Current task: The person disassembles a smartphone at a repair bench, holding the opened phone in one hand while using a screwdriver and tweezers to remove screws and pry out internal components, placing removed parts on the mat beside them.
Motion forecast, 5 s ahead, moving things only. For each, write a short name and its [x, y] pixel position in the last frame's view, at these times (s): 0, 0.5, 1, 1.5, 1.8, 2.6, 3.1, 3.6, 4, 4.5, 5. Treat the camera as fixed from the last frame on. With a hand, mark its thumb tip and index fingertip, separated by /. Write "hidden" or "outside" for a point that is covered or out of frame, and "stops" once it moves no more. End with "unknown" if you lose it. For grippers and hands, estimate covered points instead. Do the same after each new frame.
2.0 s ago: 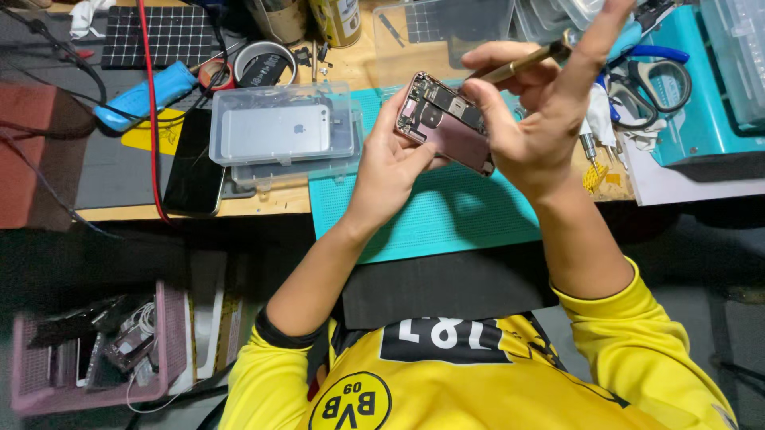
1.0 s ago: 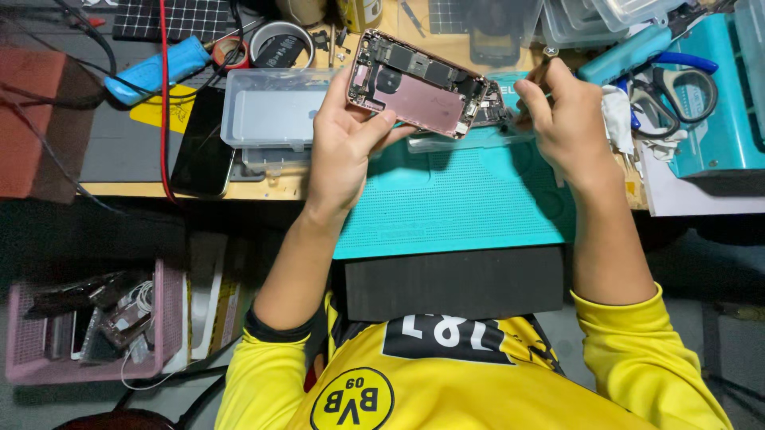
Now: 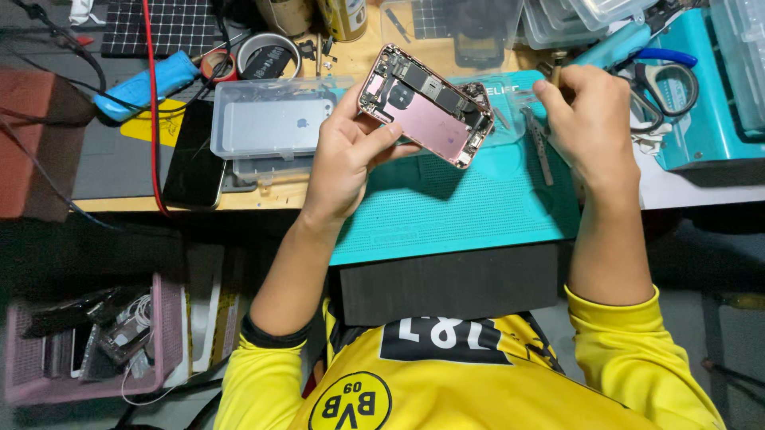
opened pink smartphone housing: [426, 106] [439, 132] [454, 145] [457, 152] [457, 152] [459, 155] [460, 156] [463, 159] [462, 157] stops
bronze precision screwdriver: [555, 76] [555, 76] [501, 107] [500, 103] [500, 104] [501, 107] [496, 104] [486, 95] [484, 90] [487, 91] [501, 88]
left hand: [396, 126]/[392, 77] [409, 148]/[411, 97] [428, 160]/[428, 101] [434, 165]/[437, 109] [434, 166]/[437, 110] [435, 166]/[436, 111] [437, 166]/[440, 111] [444, 162]/[451, 113] [441, 161]/[446, 112] stops
right hand: [541, 85]/[560, 97] [549, 62]/[546, 64] [487, 112]/[500, 89] [485, 106]/[502, 90] [484, 110]/[503, 94] [485, 112]/[508, 99] [486, 114]/[537, 62] [466, 111]/[520, 48] [464, 102]/[522, 35] [461, 107]/[526, 39] [470, 103]/[551, 35]

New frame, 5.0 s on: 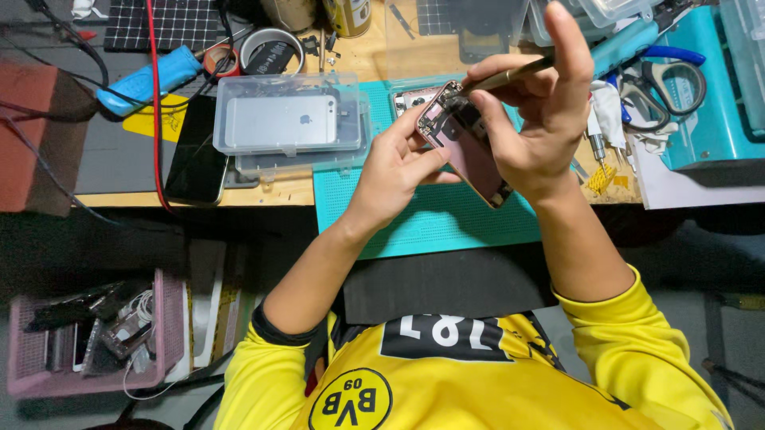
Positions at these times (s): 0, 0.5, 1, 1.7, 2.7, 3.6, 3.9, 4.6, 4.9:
opened pink smartphone housing: [465, 143] [431, 122] [427, 146] [437, 144] [451, 150] [456, 147] stops
bronze precision screwdriver: [507, 76] [563, 60] [526, 137] [526, 136] hidden hidden hidden hidden hidden
curved metal tweezers: hidden [548, 163] [548, 163] [548, 153] [517, 123] [497, 121] stops
left hand: [445, 149]/[449, 99] [401, 130]/[404, 95] [398, 131]/[412, 112] [412, 135]/[424, 117] [429, 141]/[439, 117] [434, 140]/[437, 101] [430, 129]/[437, 98] [432, 131]/[442, 100] [428, 124]/[441, 100]
right hand: [475, 92]/[559, 20] [550, 76]/[562, 51] [529, 148]/[538, 133] [541, 140]/[544, 126] [507, 125]/[514, 110] [468, 127]/[471, 111] [468, 127]/[469, 111] [475, 119]/[478, 106] [475, 124]/[476, 111]

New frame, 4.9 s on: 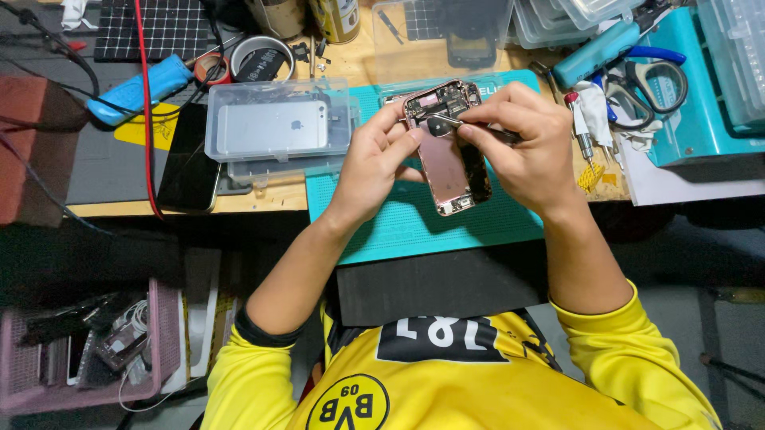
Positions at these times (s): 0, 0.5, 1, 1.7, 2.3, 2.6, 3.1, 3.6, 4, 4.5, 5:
opened pink smartphone housing: [448, 148] [445, 150] [442, 149] [442, 150] [440, 149] [438, 148] [419, 110] [418, 119] [395, 129] [386, 122] [387, 123]
curved metal tweezers: [473, 127] [456, 130] [461, 119] [453, 121] [449, 121] [458, 120] [506, 120] [498, 103] [458, 130] [466, 127] [466, 134]
left hand: [418, 129]/[431, 104] [412, 118]/[423, 110] [414, 121]/[423, 103] [414, 120]/[422, 101] [411, 121]/[420, 99] [410, 121]/[416, 99] [380, 115]/[369, 90] [372, 111]/[365, 86] [408, 118]/[406, 100] [396, 123]/[398, 109] [400, 126]/[400, 111]
right hand: [465, 127]/[465, 114] [459, 137]/[460, 122] [460, 126]/[464, 112] [456, 128]/[462, 121] [454, 129]/[459, 119] [458, 129]/[465, 117] [487, 118]/[499, 114] [483, 109]/[483, 100] [435, 133]/[436, 119] [458, 136]/[450, 109] [459, 140]/[451, 116]

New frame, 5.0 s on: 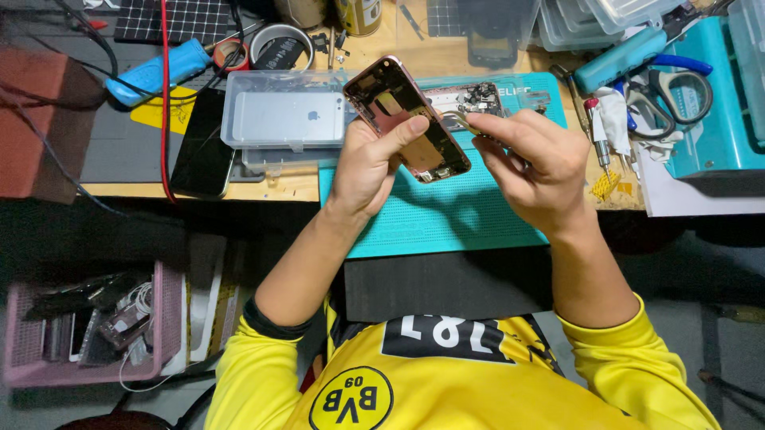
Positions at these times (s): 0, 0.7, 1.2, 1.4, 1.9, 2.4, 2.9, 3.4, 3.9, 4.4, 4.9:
opened pink smartphone housing: [406, 119] [410, 119] [440, 125] [437, 132] [437, 134] [440, 131] [436, 127] [434, 122] [433, 121] [432, 121] [419, 115]
curved metal tweezers: [488, 135] [496, 124] [547, 124] [547, 125] [533, 157] stops
flat metal pry tool: [578, 166] [578, 166] [578, 166] [578, 166] [578, 166] [565, 149] hidden hidden [573, 132] [572, 129] hidden
left hand: [420, 123]/[421, 108] [426, 119]/[426, 102] [445, 113]/[454, 100] [447, 118]/[459, 107] [449, 126]/[459, 114] [453, 126]/[466, 115] [448, 120]/[461, 110] [447, 118]/[456, 105] [448, 120]/[454, 104] [444, 116]/[453, 105] [429, 111]/[432, 107]
right hand: [480, 140]/[474, 116] [487, 131]/[482, 111] [541, 131]/[558, 122] [541, 139]/[557, 132] [554, 153]/[557, 145] [561, 166]/[563, 153] [572, 118]/[582, 117] [497, 129]/[492, 120] [485, 128]/[486, 114] [487, 132]/[482, 119] [553, 103]/[546, 99]

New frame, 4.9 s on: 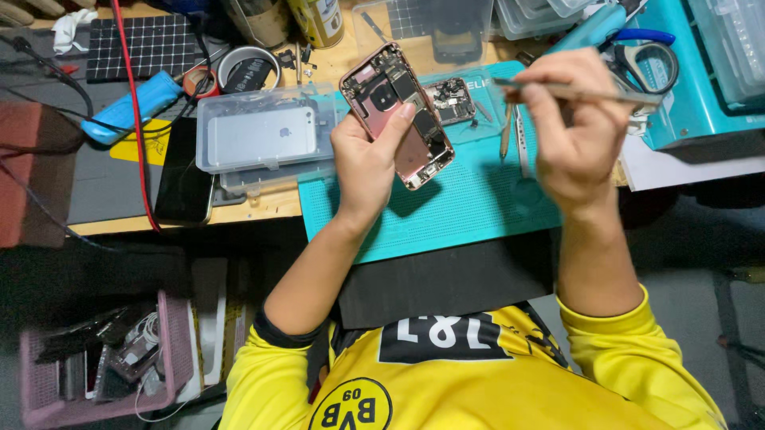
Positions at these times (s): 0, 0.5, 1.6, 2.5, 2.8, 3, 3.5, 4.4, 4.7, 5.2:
opened pink smartphone housing: [397, 116] [400, 126] [394, 119] [357, 108] [386, 116] [384, 117] [390, 117] [332, 102] [356, 106] [381, 107]
curved metal tweezers: [522, 143] [522, 143] [494, 113] [464, 75] [447, 76] [460, 76] [459, 92] [442, 76] [442, 87] [455, 80]
flat metal pry tool: [576, 93] [536, 144] hidden hidden hidden hidden hidden hidden hidden hidden
left hand: [406, 110]/[409, 106] [406, 118]/[407, 102] [400, 108]/[410, 94] [359, 96]/[369, 82] [392, 106]/[403, 85] [389, 106]/[400, 87] [403, 112]/[410, 97] [329, 92]/[330, 81] [358, 97]/[359, 84] [379, 95]/[384, 81]
right hand: [528, 89]/[520, 85] [528, 136]/[540, 126] [498, 103]/[491, 94] [449, 78]/[455, 67] [450, 81]/[455, 49] [477, 37]/[464, 43] [434, 106]/[433, 99] [429, 98]/[436, 87] [432, 104]/[439, 92] [453, 73]/[441, 80]

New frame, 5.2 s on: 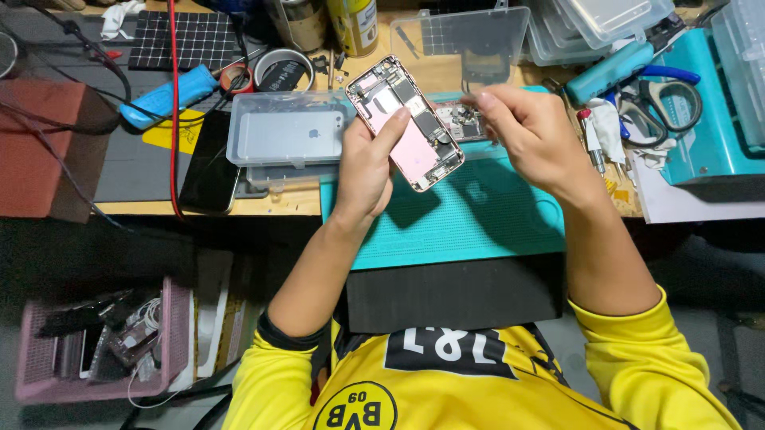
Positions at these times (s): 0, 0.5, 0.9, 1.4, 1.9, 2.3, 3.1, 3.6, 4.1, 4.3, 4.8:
opened pink smartphone housing: [404, 123] [403, 118] [394, 117] [407, 120] [413, 124] [417, 129] [412, 126] [403, 109] [400, 116] [390, 108] [393, 105]
curved metal tweezers: [480, 105] [476, 124] [483, 131] [483, 142] [487, 142] [474, 148] [472, 149] [481, 128] [482, 126] [484, 94] [440, 122]
left hand: [404, 112]/[409, 99] [408, 118]/[412, 101] [410, 117]/[408, 104] [423, 122]/[421, 99] [427, 127]/[425, 105] [430, 133]/[427, 113] [427, 129]/[424, 110] [420, 113]/[410, 100] [416, 120]/[414, 106] [396, 107]/[406, 93] [414, 126]/[390, 74]
right hand: [477, 98]/[465, 103] [467, 129]/[465, 108] [476, 139]/[472, 118] [476, 149]/[462, 140] [475, 155]/[459, 143] [474, 155]/[464, 140] [475, 158]/[463, 142] [446, 151]/[458, 122] [450, 142]/[454, 142] [490, 110]/[476, 95] [446, 134]/[444, 112]

